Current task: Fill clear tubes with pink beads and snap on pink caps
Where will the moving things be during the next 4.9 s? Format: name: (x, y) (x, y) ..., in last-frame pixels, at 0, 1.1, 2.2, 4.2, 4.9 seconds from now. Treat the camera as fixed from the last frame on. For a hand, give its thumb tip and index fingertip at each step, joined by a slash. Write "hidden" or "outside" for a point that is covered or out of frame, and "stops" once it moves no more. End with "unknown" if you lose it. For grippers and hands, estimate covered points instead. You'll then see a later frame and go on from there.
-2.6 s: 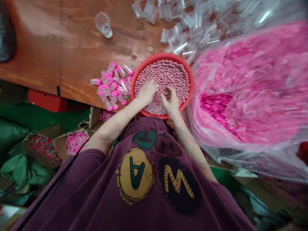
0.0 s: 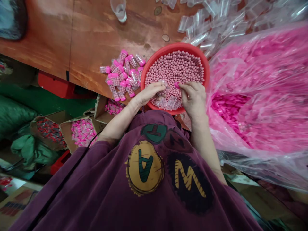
clear plastic tube: (163, 85) (166, 93) (124, 84) hidden hidden
pink cap: (177, 85) (170, 91) (126, 80) hidden hidden
clear plastic tube: hidden hidden (162, 84) (178, 88) hidden
pink cap: hidden hidden hidden (194, 76) (196, 83)
left hand: (169, 85)/(168, 90) (174, 92)/(171, 93) (132, 81)/(128, 78) (180, 92)/(184, 84) unknown
right hand: (177, 87)/(174, 87) (177, 91)/(177, 85) (155, 86)/(161, 80) (197, 83)/(196, 77) (201, 87)/(201, 85)

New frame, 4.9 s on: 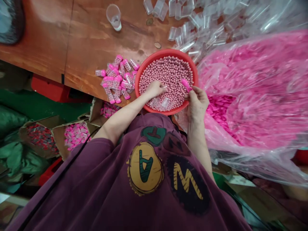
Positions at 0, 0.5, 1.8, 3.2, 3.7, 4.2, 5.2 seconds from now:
pink cap: (186, 85) (188, 93) (169, 85) (173, 92) (169, 91) (166, 92) hidden
right hand: (190, 88)/(191, 87) (193, 94)/(192, 93) (169, 94)/(168, 92) (160, 101)/(168, 86) (158, 100)/(165, 89) (157, 99)/(163, 94) (159, 99)/(160, 88)

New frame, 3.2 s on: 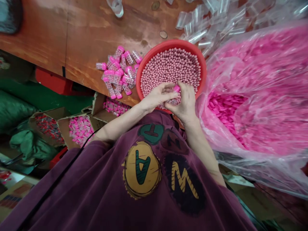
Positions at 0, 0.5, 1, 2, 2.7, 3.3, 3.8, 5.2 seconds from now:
clear plastic tube: (173, 95) (170, 94) (167, 95) hidden hidden hidden hidden hidden
pink cap: (177, 89) (172, 87) (169, 89) hidden hidden hidden hidden hidden
clear plastic tube: hidden hidden hidden (159, 89) (165, 79) (174, 82) (174, 86) (169, 92)
pink cap: hidden hidden hidden hidden hidden hidden (222, 108) (172, 82)
clear plastic tube: hidden hidden hidden (166, 93) (165, 98) (165, 100) hidden hidden
left hand: (178, 90)/(178, 87) (172, 86)/(177, 88) (169, 88)/(172, 90) (158, 90)/(161, 85) (169, 80)/(169, 76) (175, 87)/(178, 84) (176, 88)/(179, 82) (174, 90)/(175, 88)
right hand: (162, 98)/(171, 82) (160, 97)/(168, 85) (159, 96)/(166, 90) (161, 95)/(163, 83) (174, 93)/(173, 83) (214, 109)/(216, 108) (219, 104)/(224, 109) (175, 90)/(172, 88)

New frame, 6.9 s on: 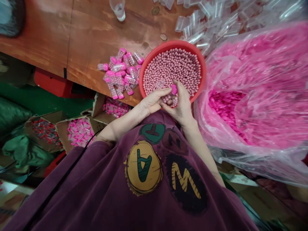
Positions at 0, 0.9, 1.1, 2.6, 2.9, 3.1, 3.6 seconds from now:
clear plastic tube: (171, 96) (130, 73) hidden hidden hidden hidden hidden
pink cap: (174, 89) (134, 69) hidden hidden hidden hidden hidden
clear plastic tube: (160, 85) (160, 85) (161, 85) (174, 77) (180, 80) (182, 81) (179, 88)
pink cap: hidden hidden hidden hidden hidden (223, 108) (193, 74)
left hand: (174, 86)/(173, 93) (140, 71)/(139, 69) (149, 76)/(151, 75) (172, 80)/(174, 79) (180, 88)/(183, 80) (182, 83)/(184, 78) (182, 80)/(185, 84)
right hand: (158, 104)/(169, 82) (170, 88)/(170, 84) (157, 87)/(160, 80) (217, 106)/(212, 104) (214, 108)/(215, 105) (219, 106)/(221, 104) (191, 80)/(190, 73)

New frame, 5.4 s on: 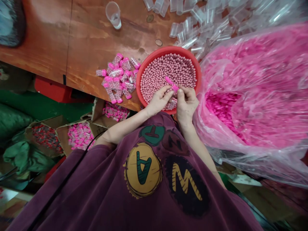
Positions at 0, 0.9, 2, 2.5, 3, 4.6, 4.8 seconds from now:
clear plastic tube: (170, 94) (169, 96) (123, 84) hidden hidden hidden hidden
pink cap: (173, 85) (173, 89) (126, 79) hidden hidden hidden hidden
clear plastic tube: hidden hidden (164, 96) (166, 98) (165, 96) (173, 89) (171, 91)
left hand: (174, 90)/(175, 89) (173, 87)/(171, 92) (131, 82)/(125, 75) (158, 94)/(160, 97) (153, 93)/(159, 88) (178, 87)/(179, 85) (177, 90)/(178, 89)
right hand: (179, 90)/(173, 87) (160, 104)/(169, 84) (165, 96)/(169, 94) (163, 100)/(165, 91) (164, 97)/(167, 88) (213, 100)/(215, 95) unknown

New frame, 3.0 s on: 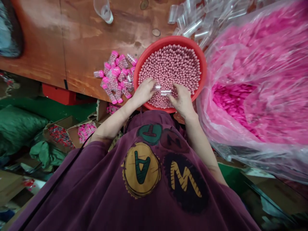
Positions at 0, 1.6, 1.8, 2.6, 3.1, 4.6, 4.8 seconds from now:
clear plastic tube: (166, 93) (173, 86) (171, 89) (162, 93) (163, 94) (157, 97) (153, 98)
pink cap: hidden (216, 88) (209, 87) (173, 83) (166, 87) (157, 92) (152, 91)
left hand: (153, 90)/(158, 85) (177, 84)/(179, 82) (176, 88)/(178, 86) (160, 88)/(169, 86) (168, 87)/(168, 86) (160, 90)/(159, 93) (155, 89)/(154, 92)
right hand: (164, 94)/(168, 84) (221, 94)/(224, 88) unknown

